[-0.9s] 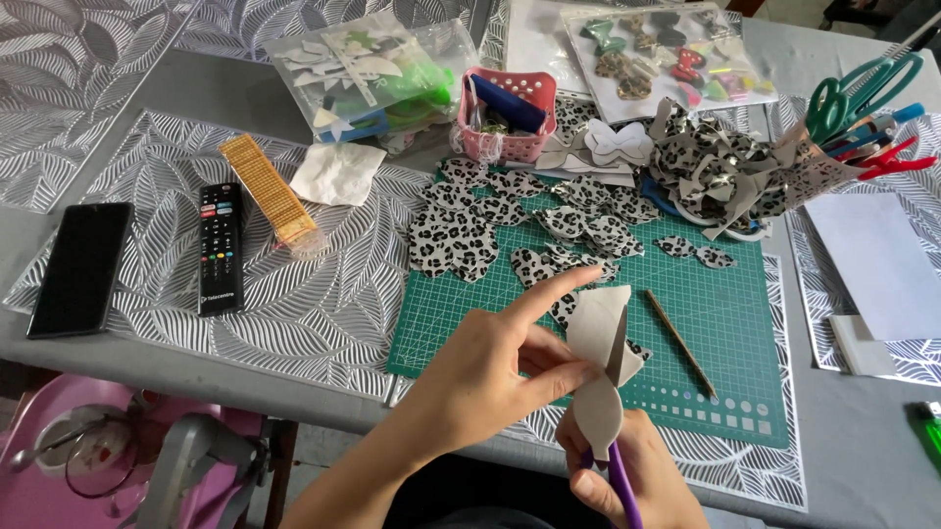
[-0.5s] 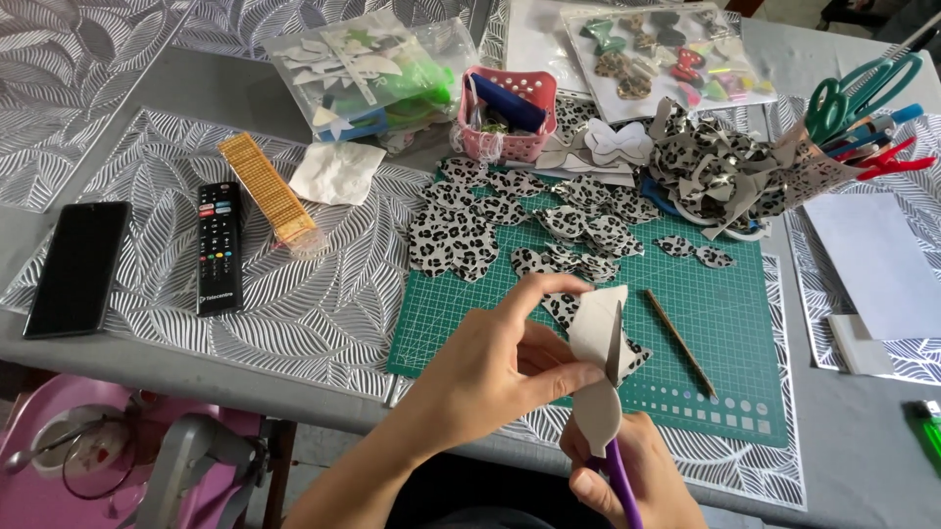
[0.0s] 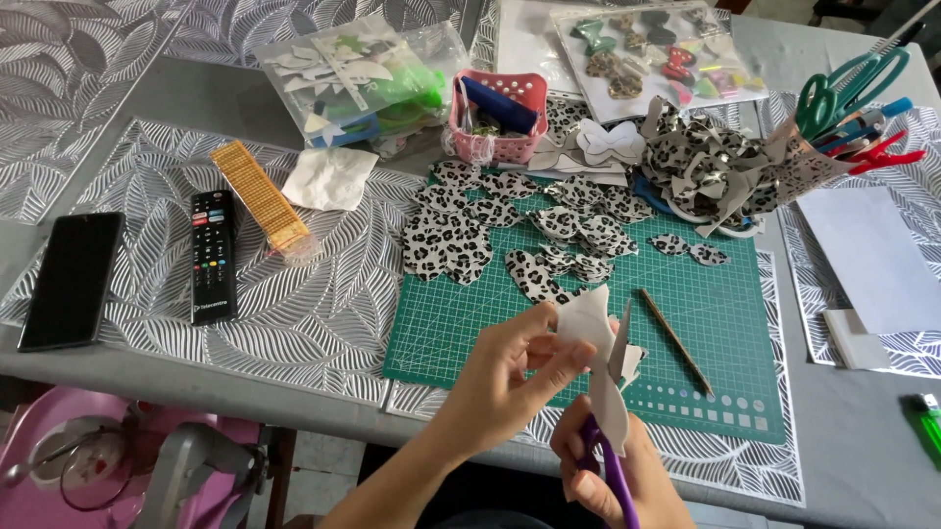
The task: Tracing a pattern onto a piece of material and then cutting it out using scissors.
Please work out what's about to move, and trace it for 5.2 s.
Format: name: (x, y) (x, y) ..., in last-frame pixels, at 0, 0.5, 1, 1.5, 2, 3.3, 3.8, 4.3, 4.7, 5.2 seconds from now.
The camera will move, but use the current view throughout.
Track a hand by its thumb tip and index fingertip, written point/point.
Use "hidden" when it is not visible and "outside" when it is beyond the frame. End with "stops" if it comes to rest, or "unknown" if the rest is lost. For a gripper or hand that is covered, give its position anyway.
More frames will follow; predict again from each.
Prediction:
white-backed leopard-print fabric piece: (595, 356) (604, 356) (598, 354) (603, 363) (599, 366) (587, 379) (593, 363) (597, 366) stops
left hand: (586, 359)/(586, 358) (595, 365)/(594, 359) (593, 359)/(593, 358) (603, 362)/(598, 367) (600, 365)/(592, 372) (603, 377)/(600, 381) (596, 370)/(598, 375) (600, 375)/(602, 387) (599, 381)/(600, 392) (594, 372)/(599, 369)
right hand: (571, 479)/(573, 462) (581, 479)/(573, 447) (582, 471)/(581, 464) (588, 478)/(586, 457) (593, 481)/(595, 475) (595, 485)/(593, 483) (595, 490)/(599, 479) (596, 487)/(603, 474) (596, 490)/(617, 476) (592, 484)/(619, 477)

